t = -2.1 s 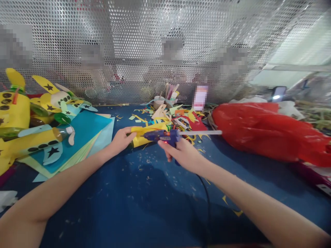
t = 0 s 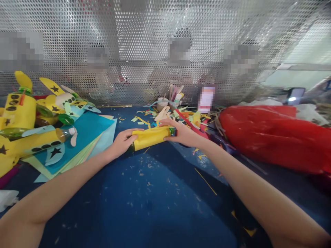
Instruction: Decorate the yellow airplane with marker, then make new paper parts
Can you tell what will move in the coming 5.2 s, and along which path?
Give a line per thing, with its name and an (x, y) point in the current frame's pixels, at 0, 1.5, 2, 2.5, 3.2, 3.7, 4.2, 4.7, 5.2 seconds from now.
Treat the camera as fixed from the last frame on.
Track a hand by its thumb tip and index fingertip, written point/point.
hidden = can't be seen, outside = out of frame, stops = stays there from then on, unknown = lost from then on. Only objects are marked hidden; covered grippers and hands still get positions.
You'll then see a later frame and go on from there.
left hand: (136, 135)/(144, 135) (140, 139)/(146, 133) (140, 138)/(145, 134) (138, 136)/(144, 133) (137, 137)/(145, 134) (137, 138)/(146, 136) (138, 136)/(142, 134) (139, 138)/(137, 128) (140, 141)/(138, 132)
right hand: (164, 138)/(158, 123) (163, 136)/(161, 130) (163, 135)/(162, 131) (163, 135)/(161, 130) (162, 136)/(157, 129) (165, 137)/(155, 133) (167, 135)/(165, 135) (168, 134)/(168, 122) (160, 142)/(153, 132)

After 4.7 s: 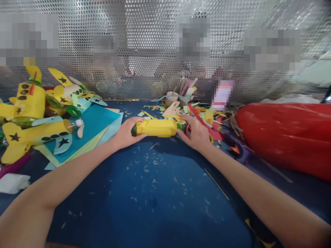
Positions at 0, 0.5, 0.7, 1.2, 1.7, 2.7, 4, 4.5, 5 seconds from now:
left hand: (145, 133)/(143, 123) (146, 136)/(145, 126) (144, 132)/(144, 128) (139, 127)/(140, 118) (142, 130)/(143, 119) (142, 130)/(141, 116) (145, 135)/(143, 114) (145, 135)/(143, 115) (141, 126)/(140, 113)
right hand: (176, 130)/(178, 117) (168, 138)/(160, 128) (168, 138)/(160, 130) (167, 137)/(160, 129) (168, 138)/(165, 133) (167, 130)/(172, 118) (167, 133)/(172, 121) (166, 134)/(170, 121) (179, 124)/(175, 119)

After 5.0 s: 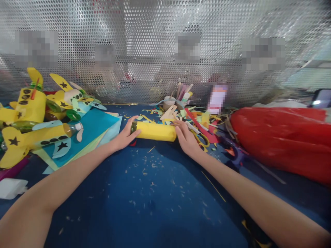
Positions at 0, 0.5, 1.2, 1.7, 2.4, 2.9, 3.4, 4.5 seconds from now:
green bottle wrapped in yellow paper: (155, 132) (154, 131) (150, 127) (150, 126) (143, 121) (143, 122) (143, 122) (146, 124)
dark blue hot glue gun: (233, 151) (233, 151) (229, 144) (224, 133) (216, 114) (214, 123) (232, 124) (217, 128)
long red paper strip: (201, 127) (201, 127) (201, 127) (201, 127) (201, 127) (185, 114) (182, 112) (183, 116)
left hand: (140, 130)/(139, 117) (142, 134)/(138, 115) (139, 127)/(134, 121) (143, 133)/(138, 119) (138, 127)/(129, 112) (182, 129)/(187, 123) (184, 118)/(183, 118) (156, 122)/(154, 113)
right hand: (176, 127)/(172, 123) (173, 129)/(171, 123) (225, 144)/(233, 152) unknown

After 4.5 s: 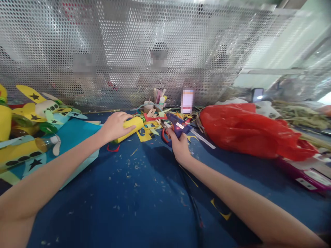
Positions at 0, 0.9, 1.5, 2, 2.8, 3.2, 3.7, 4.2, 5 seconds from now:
green bottle wrapped in yellow paper: (128, 129) (128, 124) (133, 133) (137, 134) stops
dark blue hot glue gun: (178, 126) (165, 134) (161, 139) (151, 147) (150, 147) (149, 149) (153, 143) (152, 145) (164, 133)
left hand: (135, 126)/(132, 119) (123, 136)/(118, 120) (129, 145)/(125, 129) (130, 147)/(129, 132) stops
right hand: (169, 128)/(168, 133) (156, 138)/(155, 141) (152, 143)/(153, 146) (144, 154)/(148, 158) (143, 152)/(147, 157) (142, 154)/(144, 158) (146, 146)/(149, 152) (144, 149)/(148, 155) (156, 135)/(161, 147)

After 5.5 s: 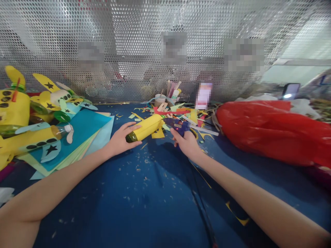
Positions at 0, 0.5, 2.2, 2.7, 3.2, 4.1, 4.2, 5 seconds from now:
green bottle wrapped in yellow paper: (146, 127) (146, 127) (142, 125) (143, 125) (144, 127) (150, 136) stops
dark blue hot glue gun: (178, 127) (170, 132) (192, 122) (214, 123) (215, 132) (211, 134) stops
left hand: (140, 141)/(140, 126) (140, 141)/(140, 126) (136, 133)/(133, 120) (135, 133)/(134, 121) (133, 133)/(133, 123) (139, 142)/(141, 132) (139, 142)/(142, 132) (138, 142)/(141, 136)
right hand: (169, 128)/(174, 141) (161, 136)/(167, 149) (183, 121)/(176, 130) (212, 117)/(206, 121) (205, 127)/(214, 135) (164, 143)/(158, 133) stops

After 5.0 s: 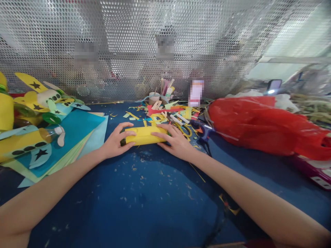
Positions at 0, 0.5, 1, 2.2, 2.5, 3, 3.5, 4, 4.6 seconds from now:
left hand: (134, 141)/(136, 136) (134, 143)/(141, 136) (133, 143)/(140, 137) (132, 139)/(126, 135) (132, 138)/(127, 127) (133, 138)/(128, 124) (132, 140)/(130, 125) (133, 146)/(132, 123) (134, 150)/(132, 123)
right hand: (159, 142)/(151, 134) (159, 142)/(151, 134) (159, 144)/(149, 136) (162, 137)/(162, 133) (163, 134)/(166, 126) (166, 131)/(169, 120) (166, 130)/(161, 124) (166, 131)/(160, 124) (162, 139)/(157, 128)

